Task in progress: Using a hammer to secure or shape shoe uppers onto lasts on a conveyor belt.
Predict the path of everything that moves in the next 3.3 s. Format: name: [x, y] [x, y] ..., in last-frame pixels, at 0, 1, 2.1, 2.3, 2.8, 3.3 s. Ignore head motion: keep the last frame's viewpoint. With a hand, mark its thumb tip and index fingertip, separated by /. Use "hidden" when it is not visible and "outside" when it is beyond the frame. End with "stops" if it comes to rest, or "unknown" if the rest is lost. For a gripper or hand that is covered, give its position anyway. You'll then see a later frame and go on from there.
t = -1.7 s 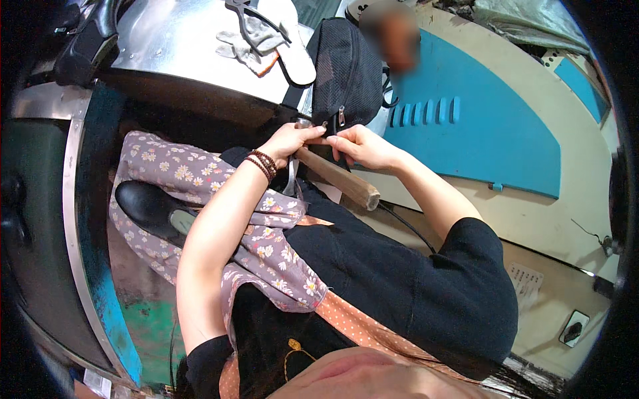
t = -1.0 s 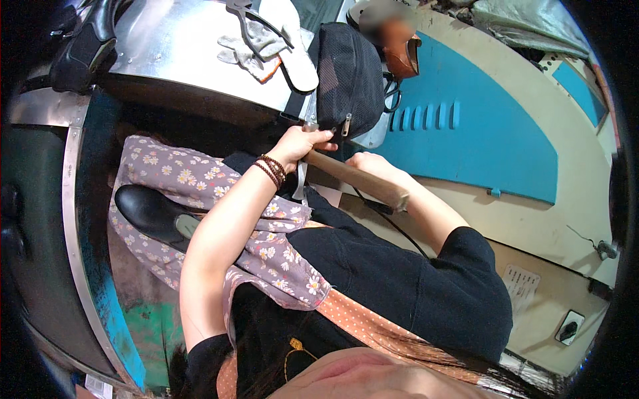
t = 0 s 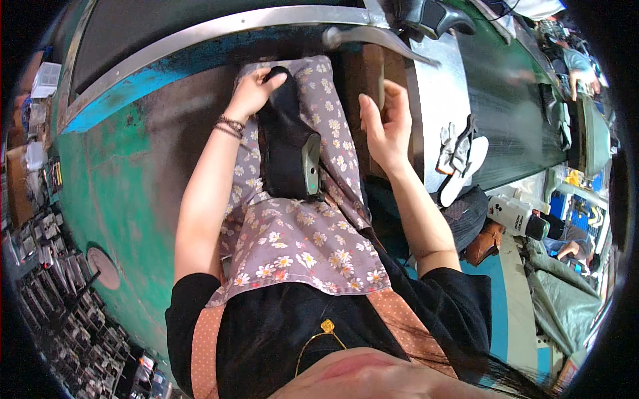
wooden-handled hammer: [374, 65] [351, 119] [338, 109] [326, 106] [321, 88] [335, 108]
black ankle boot on a green last: [288, 140] [285, 146] [288, 154] [288, 155] [291, 156] [295, 147]
left hand: [283, 76]/[269, 71] [293, 81]/[297, 88] [302, 80]/[309, 85] [289, 79]/[297, 82] [293, 78]/[300, 81] [304, 66]/[321, 80]
right hand: [360, 100]/[369, 90] [347, 151]/[356, 124] [338, 140]/[345, 112] [331, 139]/[334, 109] [327, 129]/[320, 98] [339, 136]/[343, 108]

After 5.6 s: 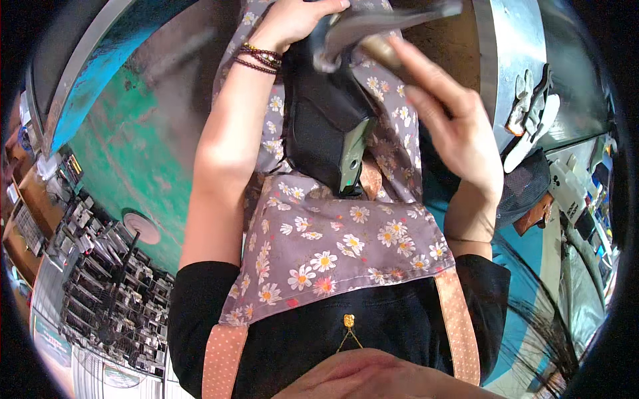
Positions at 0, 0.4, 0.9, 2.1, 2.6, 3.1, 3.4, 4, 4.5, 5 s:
wooden-handled hammer: [377, 42] [375, 52] hidden [337, 59] [423, 51] [429, 68] [422, 67] [448, 85] [398, 119] [413, 110]
black ankle boot on a green last: [324, 110] [321, 103] [315, 95] [310, 105] [317, 97] [335, 92] [328, 93] [348, 107] [330, 119] [328, 113]
left hand: [342, 10]/[337, 16] [340, 3]/[340, 6] [324, 1]/outside outside/[332, 1] [332, 1]/outside [324, 138]/[340, 119] [334, 221]/[333, 174] [327, 240]/[300, 208] [305, 204]/[274, 161] [298, 192]/[270, 151]

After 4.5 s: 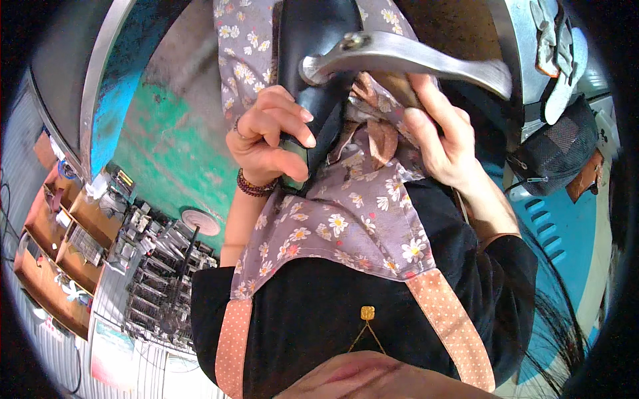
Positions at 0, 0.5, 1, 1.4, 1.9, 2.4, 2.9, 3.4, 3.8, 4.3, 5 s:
wooden-handled hammer: [394, 72] [408, 58] [354, 90] [387, 82] [364, 89] [387, 71] [356, 114] [385, 107] [388, 106] [408, 76] [377, 13]
black ankle boot on a green last: [316, 90] [310, 84] [303, 93] [300, 93] [307, 65] [318, 96] [331, 65] [325, 66] [311, 79] [310, 77] [297, 51]
left hand: [302, 184]/[269, 144] [290, 172]/[263, 135] [257, 144]/[245, 123] [235, 128]/[234, 118] [310, 166]/[267, 146] [354, 191]/[309, 168] [361, 193]/[328, 172] [355, 183]/[311, 167] [342, 167]/[292, 159] [321, 118]/[303, 110] [321, 98]/[305, 108]
right hand: [409, 113]/[402, 69] [404, 110]/[402, 66] [379, 124]/[367, 86] [386, 126]/[383, 89] [387, 125]/[377, 83] [396, 122]/[382, 75] [401, 137]/[382, 114] [399, 139]/[392, 106] [402, 136]/[395, 107] [414, 110]/[413, 80] [385, 48]/[384, 23]

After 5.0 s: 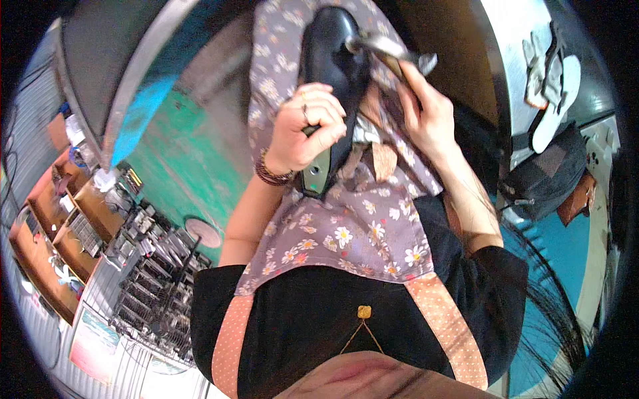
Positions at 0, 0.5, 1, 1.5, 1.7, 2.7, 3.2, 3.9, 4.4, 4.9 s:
wooden-handled hammer: [393, 60] [377, 48] [427, 54] [362, 54] [369, 44] [367, 49] [362, 41] [350, 39] hidden hidden
black ankle boot on a green last: [329, 90] [328, 89] [326, 91] [97, 42] [107, 40] hidden hidden hidden hidden hidden
left hand: [342, 129]/[328, 136] [323, 21]/[322, 20] [317, 6]/[318, 3] [78, 108]/[86, 91] [120, 79]/[124, 76] unknown
right hand: [397, 90]/[398, 69] [387, 75]/[386, 46] [420, 76]/[430, 50] [372, 69]/[366, 46] [375, 61]/[373, 41] [368, 64]/[375, 48] [360, 59]/[363, 40] [358, 56]/[361, 37] [365, 57]/[368, 39] [374, 56]/[376, 35]

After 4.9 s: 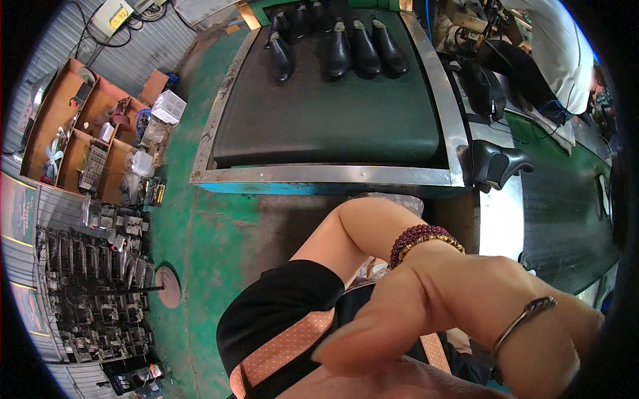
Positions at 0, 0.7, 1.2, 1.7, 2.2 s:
right hand: [404, 260]/[410, 247] [373, 250]/[375, 237] [394, 259]/[397, 246] [400, 261]/[404, 251] [397, 259]/[399, 248]

